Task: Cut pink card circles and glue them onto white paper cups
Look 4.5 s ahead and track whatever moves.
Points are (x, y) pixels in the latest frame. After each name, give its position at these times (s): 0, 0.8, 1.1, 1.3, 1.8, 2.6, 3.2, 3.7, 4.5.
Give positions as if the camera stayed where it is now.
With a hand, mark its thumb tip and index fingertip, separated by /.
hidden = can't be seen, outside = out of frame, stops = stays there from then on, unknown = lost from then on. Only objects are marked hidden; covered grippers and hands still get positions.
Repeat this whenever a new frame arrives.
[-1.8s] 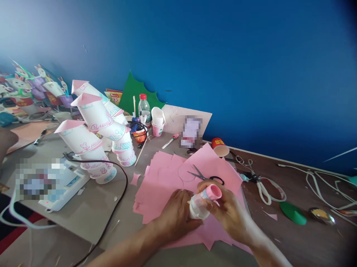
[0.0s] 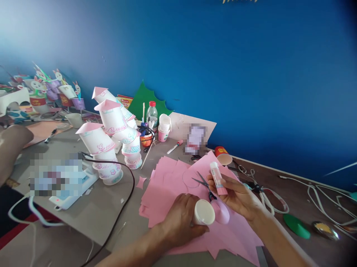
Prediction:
pink and white glue tube: (218, 179) (173, 139) (168, 141) stops
white paper cup: (203, 213) (205, 213) (205, 210) (205, 211) (202, 211) (202, 211) (198, 211) (196, 213) (195, 213)
pink card cone: (221, 213) (221, 213) (221, 213) (221, 213) (221, 213) (229, 206) (206, 210) (205, 210) (199, 208)
left hand: (204, 231)/(201, 208) (201, 223)/(200, 204) (198, 216)/(199, 203) (198, 216)/(199, 203) (203, 231)/(201, 206) (201, 227)/(201, 203) (203, 229)/(202, 203) (206, 224)/(202, 200) (202, 220)/(202, 200)
right hand: (219, 177)/(213, 174) (172, 140)/(172, 139) (167, 140)/(168, 139) (170, 142)/(171, 138) (220, 194)/(216, 187) (223, 201)/(217, 191) (217, 208)/(211, 187) (205, 214)/(200, 190) (197, 213)/(194, 192)

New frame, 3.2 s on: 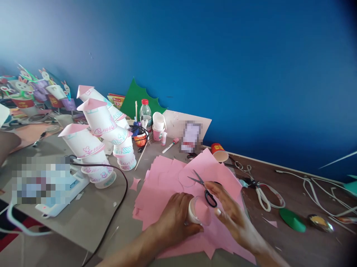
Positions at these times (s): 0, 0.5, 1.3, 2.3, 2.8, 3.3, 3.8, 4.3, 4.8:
white paper cup: (193, 212) (191, 214) (190, 214) (190, 215) (190, 216) (190, 216) (191, 216) (194, 204) (192, 200)
pink card cone: (201, 211) (200, 210) (195, 208) (195, 209) (197, 209) (196, 209) (197, 208) (182, 188) (179, 182)
left hand: (199, 230)/(197, 203) (201, 225)/(197, 200) (197, 221)/(197, 200) (198, 221)/(197, 202) (199, 224)/(196, 204) (198, 223)/(197, 201) (198, 226)/(195, 204) (193, 204)/(191, 188) (185, 195)/(190, 185)
right hand: (212, 208)/(206, 186) (199, 216)/(195, 191) (192, 214)/(188, 192) (193, 215)/(187, 196) (193, 221)/(192, 191) (190, 212)/(188, 197) (204, 210)/(201, 186) (217, 208)/(211, 191) (203, 221)/(205, 197)

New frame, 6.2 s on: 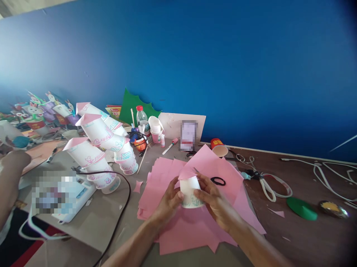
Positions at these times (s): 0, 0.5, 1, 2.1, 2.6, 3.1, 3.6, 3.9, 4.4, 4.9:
white paper cup: (191, 192) (192, 197) (195, 203) (194, 202) (193, 202) (194, 204) (194, 205) (194, 205) (190, 199) (193, 202)
pink card cone: (187, 174) (192, 179) (197, 184) stops
left hand: (182, 192)/(182, 176) (186, 196)/(196, 194) (190, 197)/(201, 201) (189, 195)/(197, 200) (187, 193)/(197, 197) (188, 194)/(199, 196) (189, 194)/(200, 197) (189, 195)/(200, 198) (183, 187)/(197, 193) (185, 190)/(197, 195)
right hand: (195, 188)/(194, 175) (208, 174)/(200, 172) (201, 176)/(192, 178) (197, 181)/(193, 181) (206, 175)/(195, 173) (199, 179)/(191, 181) (196, 181)/(189, 183) (196, 181)/(190, 183) (204, 172)/(192, 176) (200, 176)/(191, 177)

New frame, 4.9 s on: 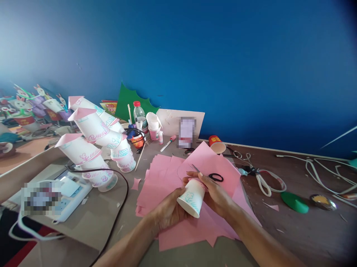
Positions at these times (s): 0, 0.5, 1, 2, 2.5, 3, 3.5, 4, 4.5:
white paper cup: (192, 198) (193, 200) (195, 200) (188, 194) stops
pink card cone: (197, 180) (196, 181) (197, 180) (194, 181) (195, 181) (195, 182) (191, 176) stops
left hand: (184, 186)/(195, 191) (187, 189)/(196, 191) (189, 191)/(198, 194) (194, 206)/(189, 180) (193, 206)/(189, 179) (192, 203)/(188, 179) (186, 187)/(190, 188) (184, 184)/(190, 188) (184, 184)/(192, 187)
right hand: (199, 172)/(189, 173) (196, 175)/(190, 178) (198, 174)/(190, 177) (195, 178)/(189, 174) (195, 176)/(188, 174) (197, 175)/(188, 174) (206, 171)/(192, 166) (202, 175)/(190, 169) unknown

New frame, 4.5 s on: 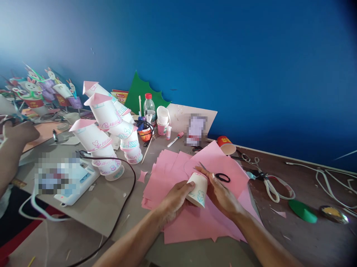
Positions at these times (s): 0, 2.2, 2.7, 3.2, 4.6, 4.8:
white paper cup: (197, 189) (41, 101) (73, 115) (76, 122) (78, 117) (78, 117)
pink card cone: (201, 174) outside (50, 94) (53, 104) (59, 94) (59, 94)
left hand: (194, 181)/(200, 185) (46, 103)/(35, 97) (75, 115)/(64, 109) (82, 124)/(73, 118) (174, 154)/(176, 150) (178, 159)/(181, 156)

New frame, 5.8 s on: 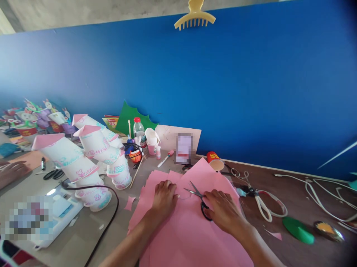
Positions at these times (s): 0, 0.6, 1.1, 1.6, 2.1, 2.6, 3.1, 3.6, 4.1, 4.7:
black-handled scissors: (201, 196) (209, 197) (206, 196) (205, 196) (223, 190) (221, 209) (217, 200) (213, 200) (209, 204) (207, 206)
pink card sheet with traced circle: (208, 182) (208, 182) (203, 193) (201, 205) (200, 197) (195, 181) (195, 190) (194, 187) (189, 190) (191, 190)
left hand: (175, 195)/(177, 190) (175, 198)/(176, 198) (177, 201)/(176, 200) (178, 195)/(178, 188) (179, 193)/(171, 198) (175, 184)/(174, 188) (183, 191)/(181, 189) (180, 191)/(178, 195) (173, 198)/(167, 202) (100, 167)/(97, 174)
right hand: (209, 208)/(205, 199) (215, 202)/(209, 198) (214, 203)/(206, 195) (213, 203)/(206, 194) (226, 198)/(218, 187) (226, 220)/(211, 205) (224, 216)/(207, 203) (215, 213)/(206, 203) (209, 214)/(202, 205) (207, 214)/(200, 206)

